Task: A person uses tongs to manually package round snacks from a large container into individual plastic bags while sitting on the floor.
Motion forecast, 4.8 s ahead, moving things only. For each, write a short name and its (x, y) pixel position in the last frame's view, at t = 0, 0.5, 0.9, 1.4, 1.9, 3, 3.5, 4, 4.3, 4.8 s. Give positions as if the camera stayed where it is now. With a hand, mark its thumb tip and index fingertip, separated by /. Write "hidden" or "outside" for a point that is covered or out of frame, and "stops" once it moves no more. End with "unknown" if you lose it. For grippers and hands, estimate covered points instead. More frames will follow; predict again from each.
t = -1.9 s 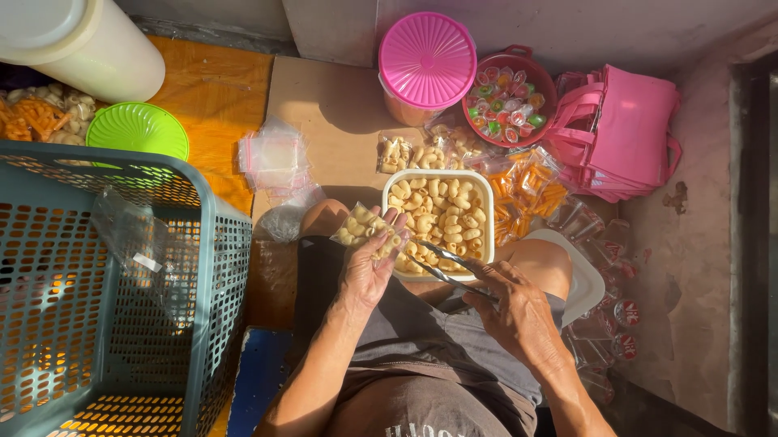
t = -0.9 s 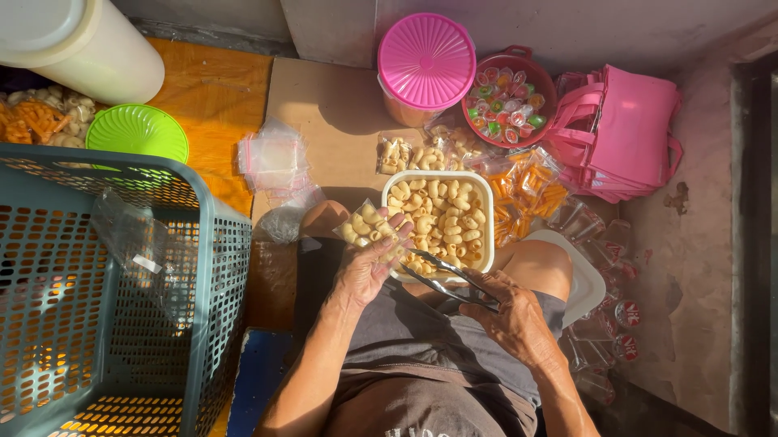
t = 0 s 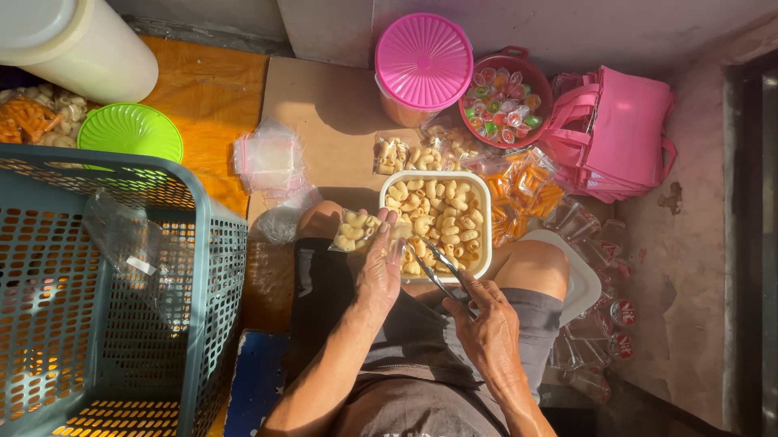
metal tongs: (442, 274) (438, 292) (436, 284) (436, 241) (465, 247) stops
clear plastic bag full of snacks: (365, 231) (367, 232) (364, 231) (348, 231) (370, 234) (417, 288) (418, 299) (428, 307) (434, 311) (435, 308)
left hand: (385, 226)/(363, 209) (395, 231)/(374, 207) (391, 232)/(370, 209) (380, 227)/(348, 205) (416, 239)/(372, 202) (430, 260)/(426, 267) (425, 271)/(418, 260) (436, 284)/(421, 263) (440, 290)/(427, 267) (448, 287)/(429, 259)
right hand: (447, 303)/(459, 269) (447, 320)/(449, 288) (444, 312)/(446, 279) (444, 267)/(458, 235) (414, 251)/(403, 263) (437, 259)/(437, 262) (446, 275)/(441, 284) (452, 277)/(444, 287) stops

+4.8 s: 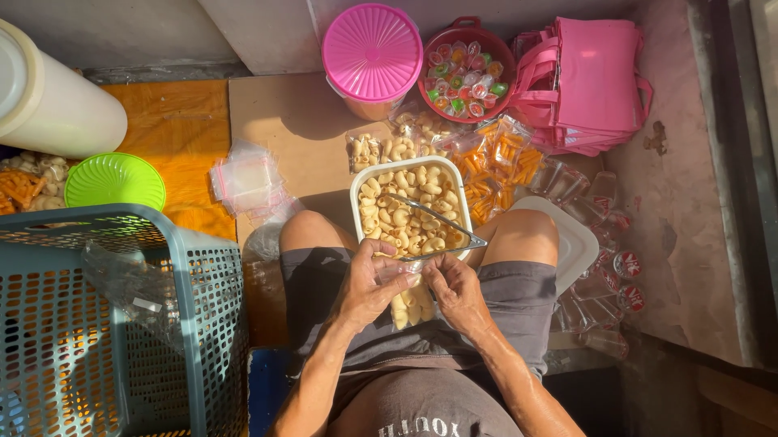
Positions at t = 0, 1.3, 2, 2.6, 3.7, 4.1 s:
left hand: (417, 275)/(398, 250) (404, 275)/(383, 254) (399, 278)/(380, 255) (403, 286)/(391, 258) (390, 292)/(381, 271) (387, 283)/(375, 266)
right hand: (426, 266)/(424, 277) (419, 272)/(418, 280) (413, 280)/(413, 285) (413, 282)/(414, 284) (412, 284)/(413, 291) (424, 277)/(425, 285)

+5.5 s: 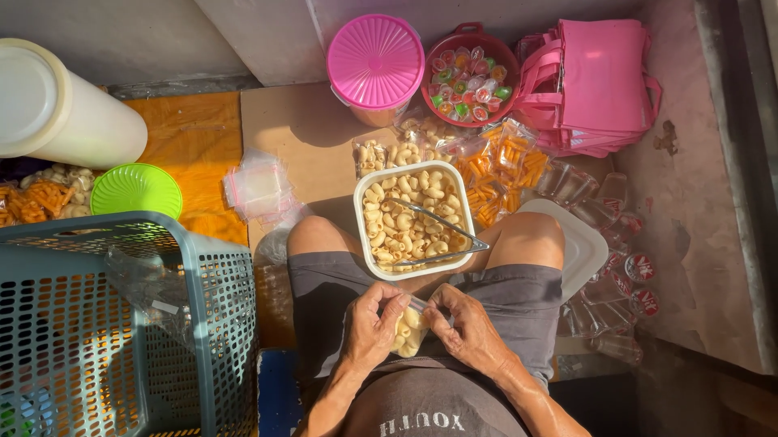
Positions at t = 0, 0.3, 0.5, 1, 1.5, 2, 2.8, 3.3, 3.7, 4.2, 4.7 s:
clear plastic bag full of snacks: (410, 328) (407, 324) (353, 292) (418, 316) (424, 316) (418, 311) (396, 308) (397, 301) (398, 303) (406, 249) (406, 142)
left hand: (404, 296)/(401, 301) (395, 290)/(394, 299) (328, 261)/(333, 267) (413, 294)/(401, 288) (411, 289)/(399, 277) (393, 284)/(378, 273) (374, 271)/(363, 273) (399, 294)/(391, 276) (392, 289)/(394, 285) (326, 252)/(341, 249) (374, 251)/(354, 239)
right hand: (433, 311)/(435, 319) (452, 312)/(456, 324) (483, 292)/(482, 306) (426, 285)/(433, 300) (422, 278)/(425, 293) (427, 278)/(428, 290) (407, 283)/(414, 295) (413, 283)/(410, 289) (413, 283)/(415, 295) (427, 232)/(425, 244) (458, 206)/(468, 192)

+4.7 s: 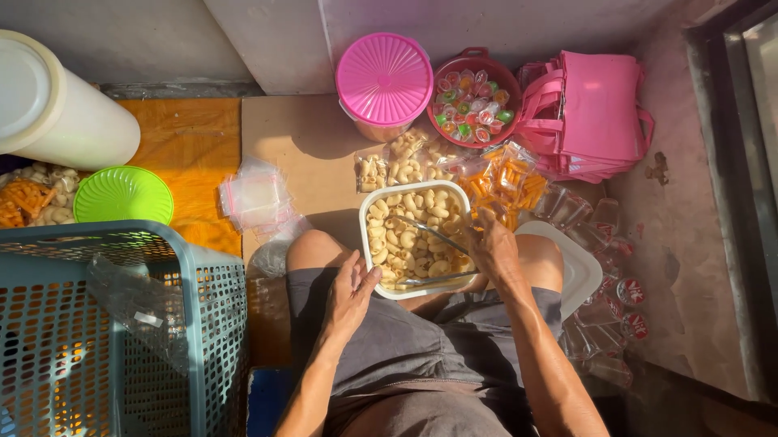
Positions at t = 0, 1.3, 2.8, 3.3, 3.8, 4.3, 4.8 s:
white square container of snacks: (419, 239) (423, 262) (426, 262) (422, 236) stops
left hand: (380, 270)/(357, 256) (374, 295)/(365, 274) (376, 290)/(373, 280) (385, 260)/(377, 254) (279, 262)/(260, 255) (255, 258)/(258, 253) (361, 327)/(346, 308)
right hand: (464, 227)/(473, 213) (422, 183)/(411, 182) (452, 152)/(442, 138) (470, 226)/(466, 219) (490, 261)/(487, 255) (516, 261)/(507, 256) (373, 307)/(368, 283)

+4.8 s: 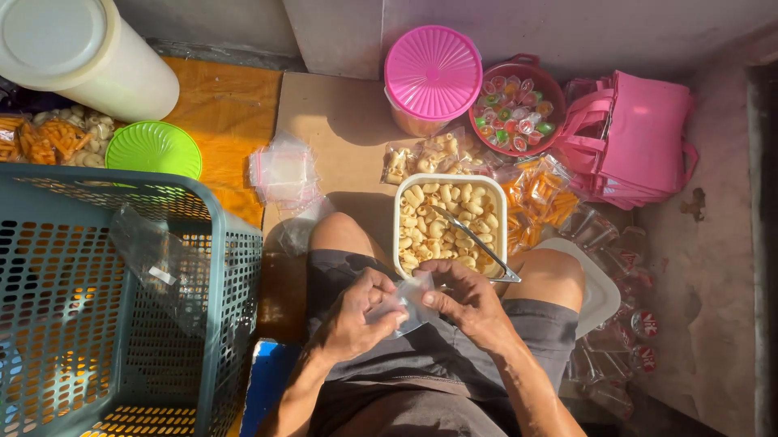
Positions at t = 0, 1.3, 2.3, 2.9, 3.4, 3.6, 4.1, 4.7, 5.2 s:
metal tongs: (474, 246) (485, 259) (456, 322) (505, 263) (490, 254) (497, 258) (474, 294) (494, 255) (469, 237)
small clear plastic bag: (406, 303) (400, 272) (402, 283) (382, 269) (379, 265) (382, 262) (407, 264) (375, 256) (376, 261)
left hand: (404, 316)/(391, 296) (412, 257)/(404, 264) (423, 279)/(418, 260) (382, 250)/(388, 251) (379, 245)/(386, 246) (380, 242)/(391, 243) (411, 245)/(421, 243) (380, 236)/(384, 236) (381, 244)/(386, 245)
right hand: (424, 296)/(417, 273) (501, 278)/(502, 247) (453, 334)/(448, 316) (517, 284)/(520, 260) (510, 275)/(508, 264) (515, 282)/(515, 265) (487, 309)/(489, 286) (503, 281)/(513, 251) (493, 261)/(492, 244)

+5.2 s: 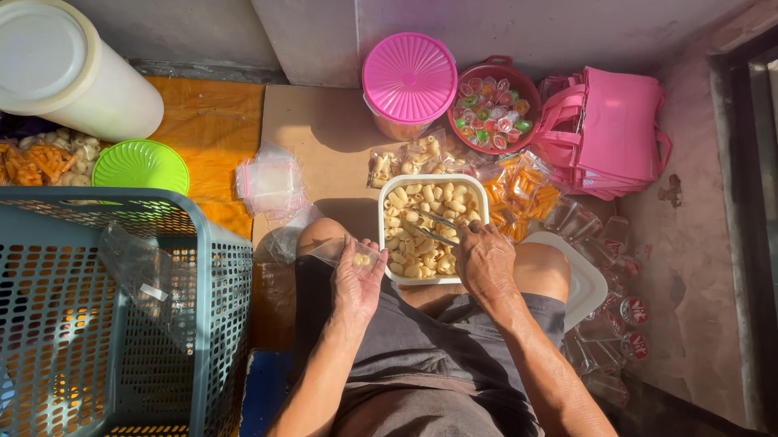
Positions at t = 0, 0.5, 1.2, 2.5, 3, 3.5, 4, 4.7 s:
metal tongs: (438, 229) (433, 279) (413, 292) (440, 245) (423, 291) stops
small clear plastic bag: (345, 255) (356, 249) (370, 261) (345, 249) (367, 253) (364, 258) (368, 254) (350, 252)
left hand: (349, 237)/(356, 238) (352, 228)/(360, 231) (368, 242)/(373, 237) (337, 228)/(352, 228) (374, 240)/(373, 232) (352, 244)/(364, 233) (360, 243)/(363, 231) (343, 243)/(354, 233)
right hand: (461, 253)/(460, 236) (460, 309)/(465, 279) (426, 319)/(430, 281) (452, 273)/(463, 249) (427, 314)/(433, 287) (435, 321)/(441, 288) (430, 312)/(439, 287) (435, 323)/(440, 293)

